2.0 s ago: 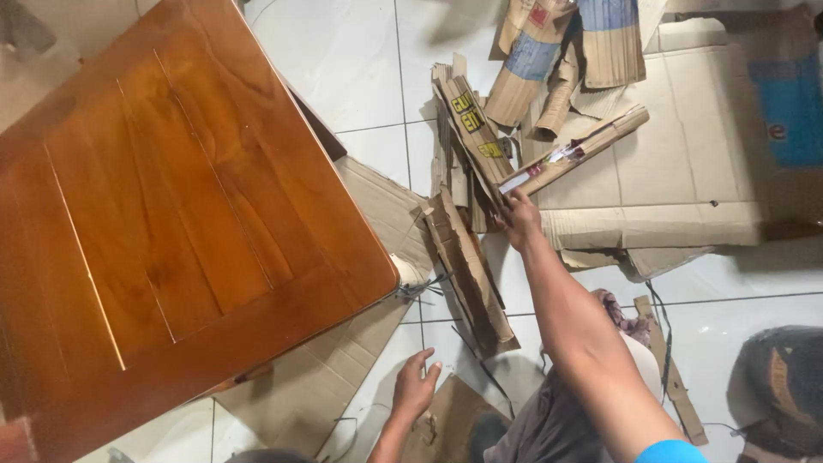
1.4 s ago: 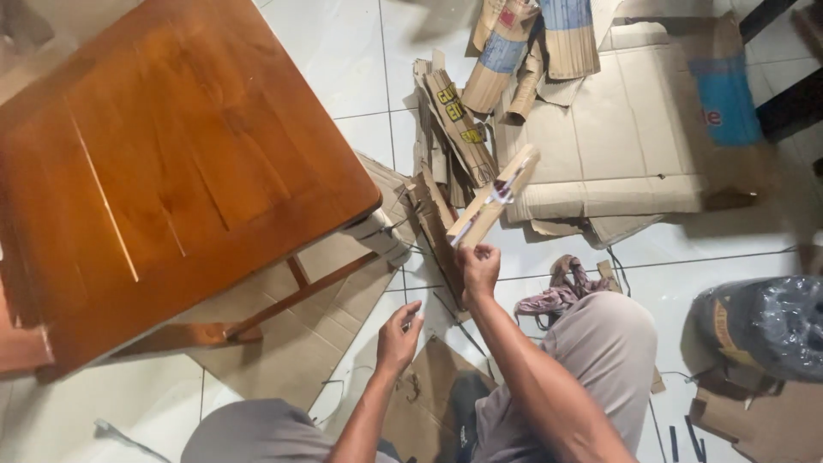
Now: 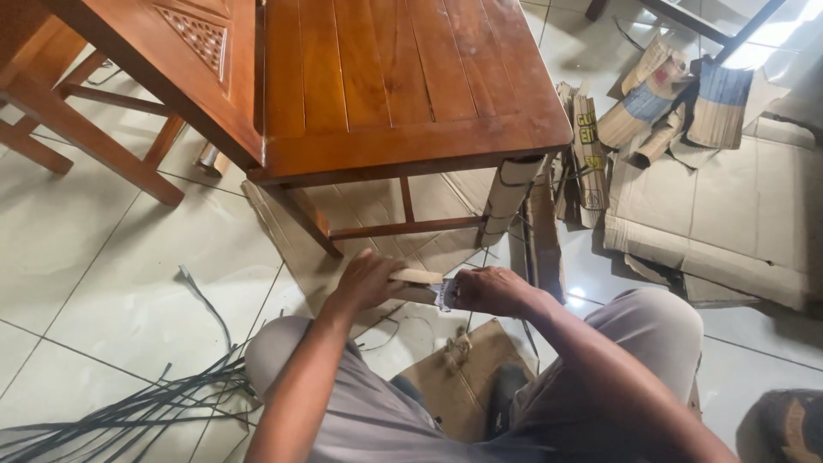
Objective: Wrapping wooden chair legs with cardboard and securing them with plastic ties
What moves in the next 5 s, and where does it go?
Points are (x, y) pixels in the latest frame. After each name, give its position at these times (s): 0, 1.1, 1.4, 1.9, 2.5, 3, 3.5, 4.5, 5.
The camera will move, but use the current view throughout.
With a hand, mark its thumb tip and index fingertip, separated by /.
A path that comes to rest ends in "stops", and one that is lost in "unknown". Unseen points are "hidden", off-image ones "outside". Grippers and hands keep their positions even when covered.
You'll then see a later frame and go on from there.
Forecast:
folded cardboard strip with tape: (431, 287) (421, 298) (422, 306) (434, 276) (420, 275) (415, 261) (411, 242) (408, 223) (407, 222)
left hand: (399, 284)/(402, 271) (426, 283)/(418, 278) (437, 279)/(430, 275) (434, 282)/(438, 275) (404, 289)/(398, 265) (379, 274)/(379, 261) (376, 257)/(378, 250) (366, 235)/(368, 229) (375, 238)/(383, 215)
right hand: (456, 303)/(463, 290) (427, 307)/(426, 296) (419, 316)/(420, 308) (453, 284)/(445, 263) (463, 283)/(466, 280) (452, 268)/(457, 267) (446, 249)/(447, 243) (442, 224)/(447, 224) (432, 221)/(435, 216)

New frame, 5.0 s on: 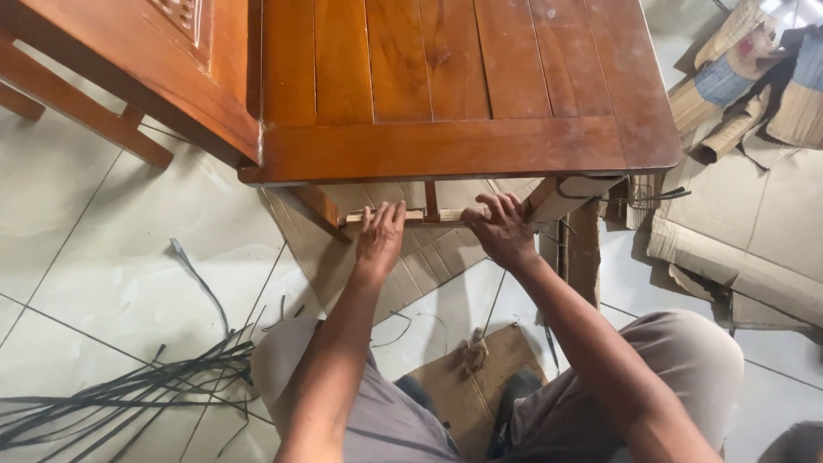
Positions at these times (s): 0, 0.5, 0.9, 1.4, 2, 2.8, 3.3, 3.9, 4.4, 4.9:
left hand: (391, 230)/(402, 204) (395, 228)/(401, 208) (398, 230)/(404, 215) (402, 231)/(403, 213) (423, 238)/(411, 215) (416, 216)/(416, 218) (418, 218)/(411, 220) (420, 230)/(412, 218) (417, 227)/(408, 220) (410, 233)/(407, 217)
right hand: (462, 222)/(466, 216) (461, 227)/(464, 216) (456, 231)/(451, 215) (453, 230)/(456, 221) (456, 234)/(464, 212) (454, 231)/(462, 227) (455, 228)/(458, 220) (451, 230)/(446, 221) stops

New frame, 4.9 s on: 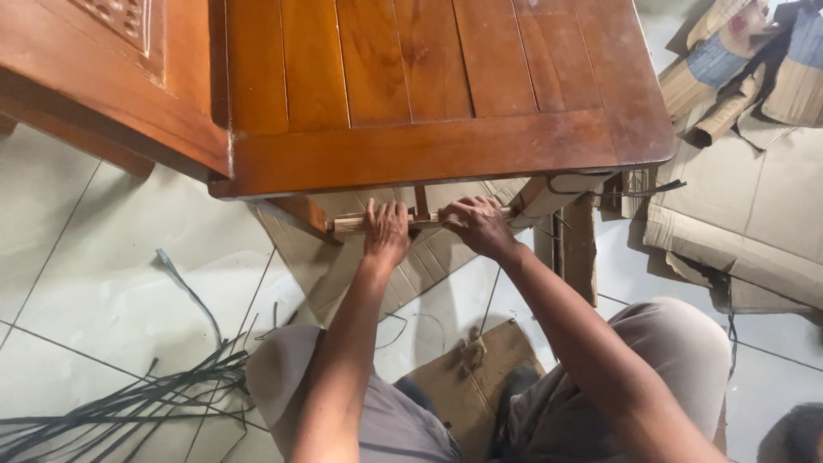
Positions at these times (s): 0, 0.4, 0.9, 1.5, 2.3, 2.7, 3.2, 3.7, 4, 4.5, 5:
folded cardboard strip with tape: (422, 221) (426, 218) (427, 221) (419, 221) (402, 220) (405, 209) (412, 206) stops
short black plastic tie: hidden hidden hidden hidden (572, 337) (572, 337) (572, 337) (572, 337) (572, 337) (572, 337) (566, 321)
left hand: (405, 229)/(401, 213) (417, 216)/(407, 215) (414, 214)/(415, 214) (446, 224)/(453, 203) (454, 233)/(450, 210) (473, 227)/(464, 195) (480, 234)/(472, 191) (482, 235)/(474, 192) stops
right hand: (440, 225)/(442, 219) (446, 225)/(442, 207) (448, 220)/(448, 217) (453, 224)/(454, 214) (517, 331)/(519, 325) (557, 345)/(555, 340) (582, 347)/(595, 333) (525, 317)/(529, 291) (492, 323)/(486, 314) (575, 328)/(576, 325) (544, 319)/(541, 316)

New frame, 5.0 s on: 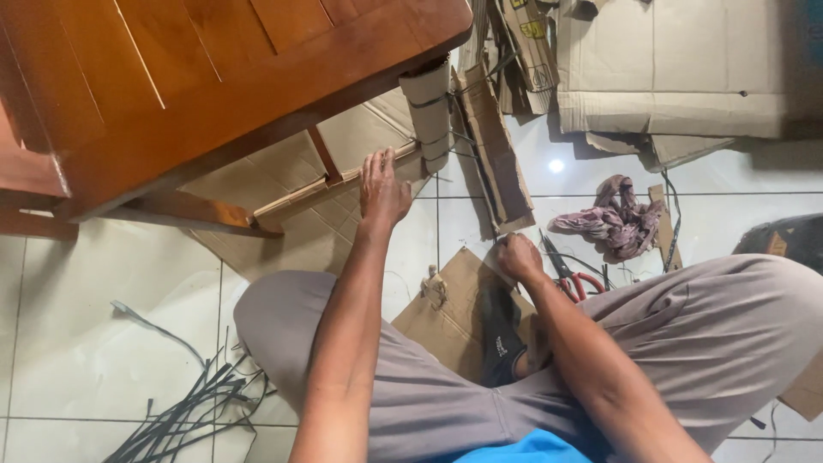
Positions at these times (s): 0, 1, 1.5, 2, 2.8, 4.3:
short black plastic tie: (498, 239) (404, 194) (379, 173) (377, 163) (372, 156) (371, 157)
left hand: (407, 187)/(391, 151) (401, 166)/(396, 164) (389, 161)/(387, 159) (391, 161)/(396, 165) (400, 168)/(402, 164) (402, 166)/(404, 159)
right hand: (502, 248)/(501, 247) (429, 212)/(429, 213) (409, 189)/(409, 187) (400, 195)/(400, 187) (403, 193)/(410, 178) (412, 178)/(411, 179)

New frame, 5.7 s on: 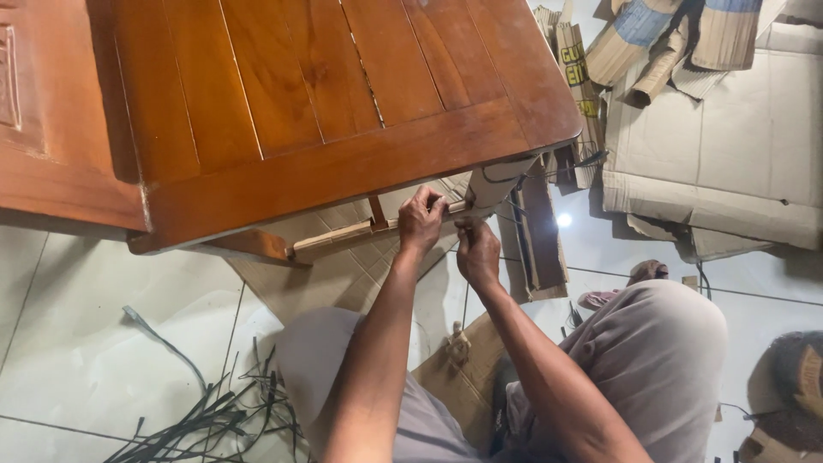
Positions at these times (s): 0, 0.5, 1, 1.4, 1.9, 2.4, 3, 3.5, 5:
left hand: (443, 200)/(441, 201) (443, 195)/(442, 199) (436, 195)/(437, 199) (442, 200)/(440, 203) (446, 210)/(444, 209) stops
right hand: (461, 231)/(456, 224) (462, 234)/(457, 225) (458, 235)/(453, 227) (457, 230)/(453, 219) (449, 224)/(447, 218) (452, 219)/(451, 215) (453, 219)/(460, 220) (454, 213)/(466, 220) (452, 220)/(449, 216)

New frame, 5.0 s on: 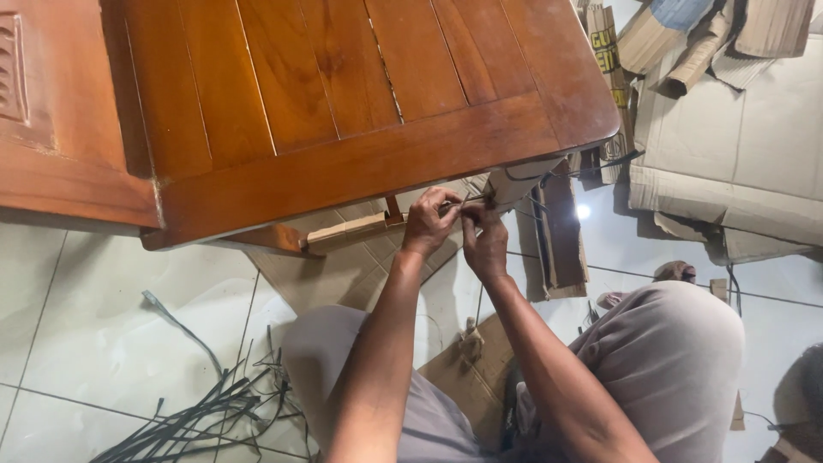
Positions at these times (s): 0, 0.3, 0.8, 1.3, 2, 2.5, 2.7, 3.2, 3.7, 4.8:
folded cardboard strip with tape: (395, 221) (393, 221) (392, 223) (392, 221) (392, 222) (389, 216) (390, 215) (386, 197) stops
left hand: (458, 209)/(461, 206) (457, 211)/(459, 209) (457, 211)/(459, 210) (454, 208)/(455, 206) (452, 209)/(454, 207) (438, 212)/(452, 202) (421, 230)/(439, 213) (360, 291)/(374, 285) (347, 321)/(356, 309) (348, 369)/(328, 374)
right hand: (463, 215)/(459, 211) (465, 215)/(461, 209) (460, 215)/(460, 210) (463, 220)/(465, 218) (464, 234)/(464, 236) (460, 285)/(457, 284) (461, 286)/(456, 286) (443, 303)/(441, 296) (440, 337)/(449, 330) (406, 348)/(407, 343)

